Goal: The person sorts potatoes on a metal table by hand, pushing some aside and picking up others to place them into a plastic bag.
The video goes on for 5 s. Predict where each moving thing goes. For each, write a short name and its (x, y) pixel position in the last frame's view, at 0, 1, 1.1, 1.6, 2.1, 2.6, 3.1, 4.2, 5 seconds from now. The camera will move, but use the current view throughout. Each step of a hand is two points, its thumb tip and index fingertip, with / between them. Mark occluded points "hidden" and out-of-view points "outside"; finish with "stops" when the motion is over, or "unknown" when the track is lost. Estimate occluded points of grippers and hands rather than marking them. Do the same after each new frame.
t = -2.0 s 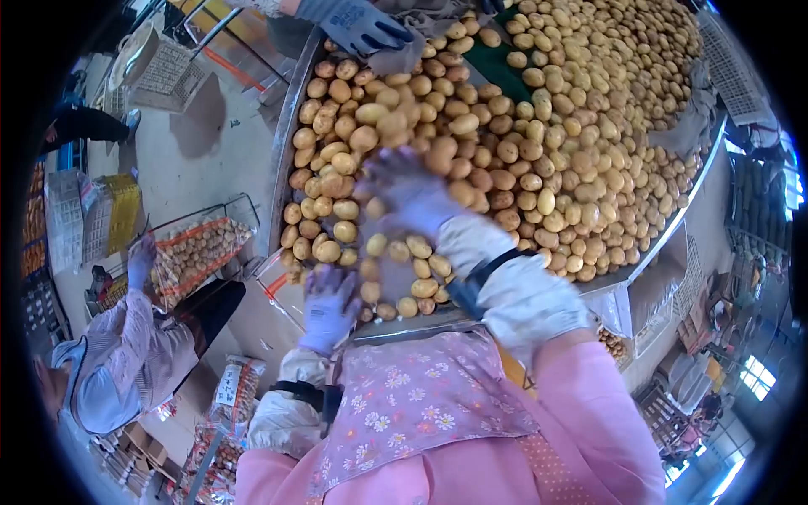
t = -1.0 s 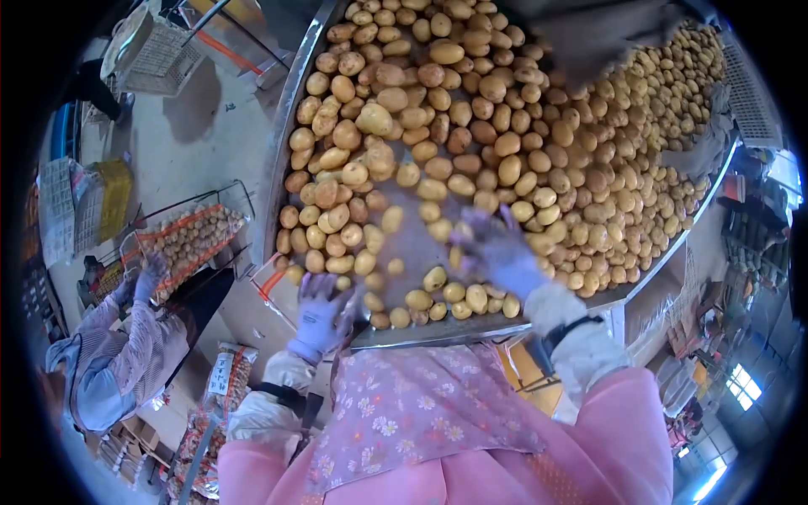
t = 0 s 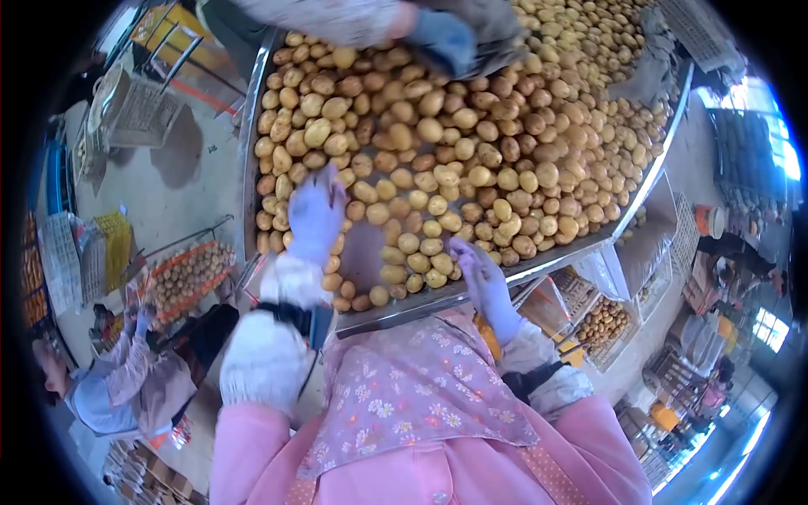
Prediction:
pile of yellow potatoes: (385, 215) (358, 222) (358, 222) (376, 234) (357, 215) (331, 202) (357, 222) (349, 214) (359, 240)
left hand: (342, 188)/(339, 170) (333, 262)/(333, 247) (324, 254)/(320, 244) (421, 296)/(423, 283) (392, 309)/(397, 296) (275, 206)/(272, 186) (366, 289)/(367, 262) (289, 249)/(287, 226) (341, 303)/(345, 283)
right hand: (454, 264)/(452, 237) (397, 181)/(411, 146) (371, 173)/(393, 154) (466, 281)/(469, 263) (371, 268)/(361, 242) (338, 171)/(344, 156) (406, 235)/(410, 204) (410, 189)/(410, 153) (420, 275)/(409, 243)

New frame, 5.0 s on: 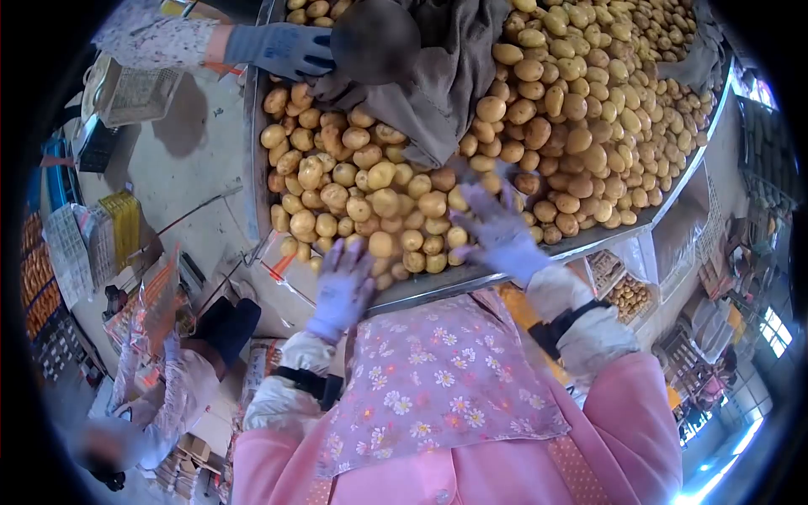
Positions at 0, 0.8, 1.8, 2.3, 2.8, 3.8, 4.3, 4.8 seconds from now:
pile of yellow potatoes: (391, 215) (396, 196) (376, 192) (390, 197) (375, 187) (416, 192) (387, 187) (373, 183)
left hand: (370, 281)/(373, 260) (249, 172)/(265, 149) (350, 263)/(352, 243) (356, 218)/(348, 183) (334, 264)/(330, 250) (403, 213)/(412, 187) (399, 246)/(416, 217) (345, 192)/(341, 161)
right hand: (458, 252)/(446, 216) (411, 156)/(395, 147) (435, 253)/(412, 216) (441, 256)/(425, 215) (435, 168)/(424, 138) (607, 300)/(611, 287) (453, 224)/(449, 192) (400, 214)/(394, 175)

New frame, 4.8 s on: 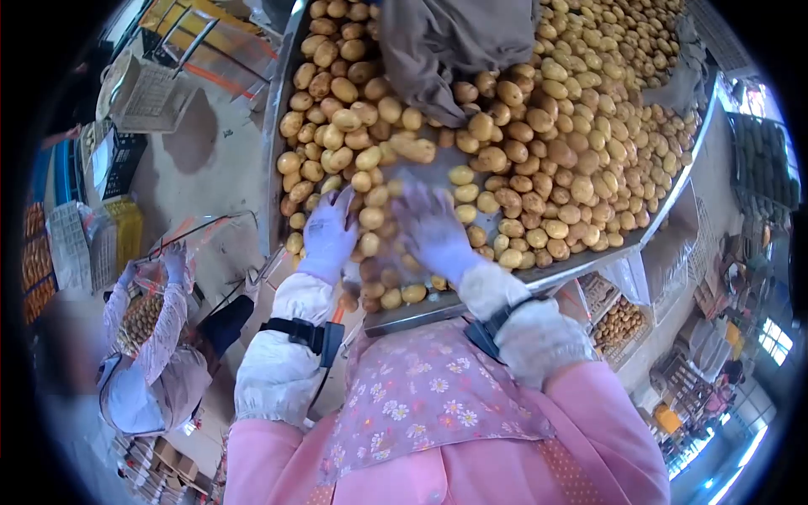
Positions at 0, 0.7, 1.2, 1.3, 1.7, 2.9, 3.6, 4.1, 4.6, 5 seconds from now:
pile of yellow potatoes: (379, 208) (445, 229) (445, 229) (436, 231) (423, 209) (377, 192) (386, 211) (391, 201) (410, 201) (424, 194)
small yellow potato: hidden (441, 289) (497, 277) (606, 301) hidden hidden hidden hidden hidden hidden
left hand: (352, 216)/(350, 187) (444, 311)/(442, 259) (441, 304)/(461, 273) (423, 298)/(440, 272) (427, 266)/(439, 241) (330, 236)/(322, 212) (378, 290)/(385, 273) (350, 235)/(347, 214) (422, 286)/(435, 263) (390, 253)/(391, 237)
right hand: (402, 239)/(398, 202) (456, 278)/(438, 280) (491, 282)/(488, 276) (595, 305)/(600, 300) (462, 242)/(474, 209) (413, 185)/(414, 139) (446, 269)/(443, 238) (446, 237)/(437, 206) (455, 272)/(447, 261) (501, 287)/(492, 278)

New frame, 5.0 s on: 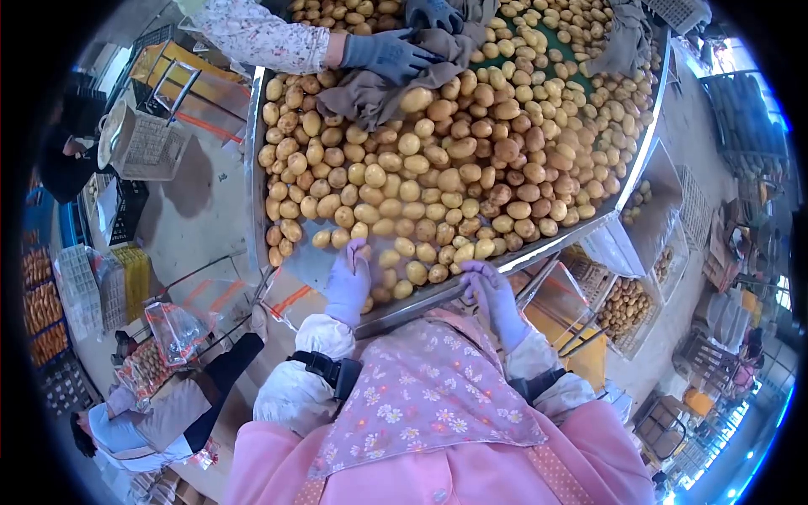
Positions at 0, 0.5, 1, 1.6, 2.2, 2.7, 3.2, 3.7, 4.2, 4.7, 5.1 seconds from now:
pile of yellow potatoes: (385, 208) (385, 208) (389, 205) (353, 202) (363, 206) stops
small yellow potato: (364, 254) (441, 264) hidden hidden hidden hidden hidden hidden hidden hidden hidden
left hand: (363, 255)/(362, 241) (439, 275)/(443, 254) (376, 262)/(367, 232) (327, 207)/(312, 180) (291, 243)/(261, 221) (74, 304)/(49, 325) (89, 286)/(68, 301) (79, 284)/(71, 295) (68, 274)/(60, 285) (71, 262)/(59, 275) (68, 276)/(61, 281)
right hand: (471, 272)/(462, 266) (441, 258)/(441, 253) (430, 238)/(427, 213) (393, 248)/(380, 223) (467, 236)/(459, 217) (465, 238)/(460, 218) (461, 241)/(465, 215) (460, 241)/(461, 218) (462, 242)/(462, 221) stops

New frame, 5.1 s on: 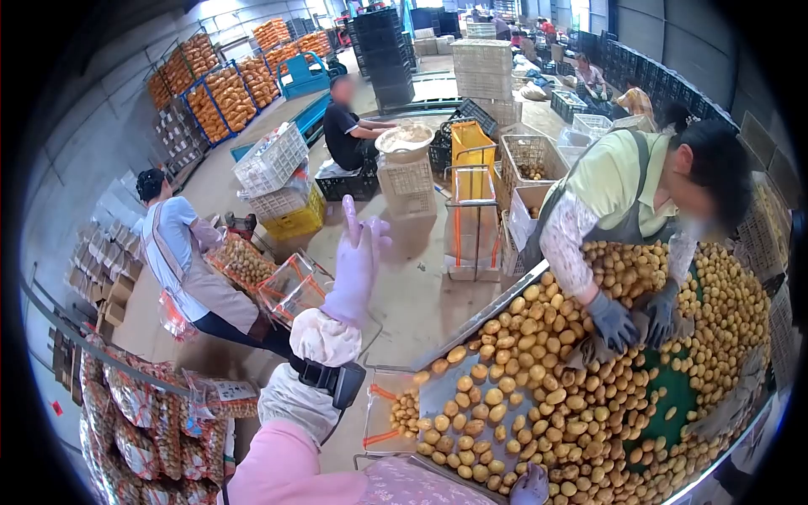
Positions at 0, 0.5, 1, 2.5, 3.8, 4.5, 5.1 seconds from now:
left hand: (369, 222)/(348, 201) (354, 230)/(334, 211) (360, 227)/(341, 215) (391, 201)/(366, 183) (534, 327)/(529, 281) (562, 296)/(546, 252) (554, 348)/(555, 308)
right hand: (520, 480)/(533, 470) (522, 479)/(536, 470) (520, 477)/(535, 467) (522, 391)/(529, 376) (502, 449)/(513, 430) stops

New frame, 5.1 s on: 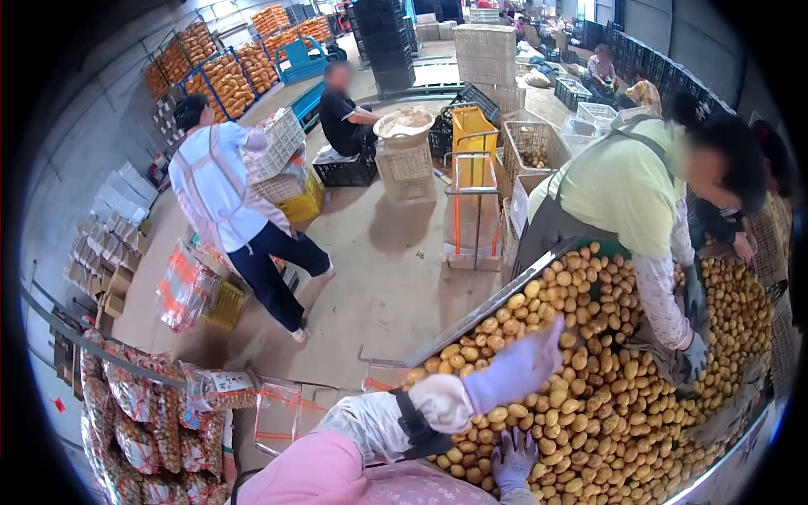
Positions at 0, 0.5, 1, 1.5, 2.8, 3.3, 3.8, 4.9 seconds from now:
pile of yellow potatoes: (511, 414) (500, 401) (486, 412) (503, 411) (501, 405) (516, 435) (516, 430) (500, 413)
left hand: (555, 356)/(558, 313) (455, 461)/(481, 449) (431, 446)/(445, 437) (462, 432)/(478, 417) (467, 406)/(470, 394) (482, 390)/(489, 375) (461, 469)/(481, 460) (476, 452)/(494, 435)
right hand: (494, 452)/(505, 434) (495, 449)/(506, 432) (489, 469)/(497, 445) (486, 471)/(499, 446) (515, 444)/(525, 426) (510, 496)/(516, 489) (520, 492)/(531, 482) (495, 472)/(510, 456)

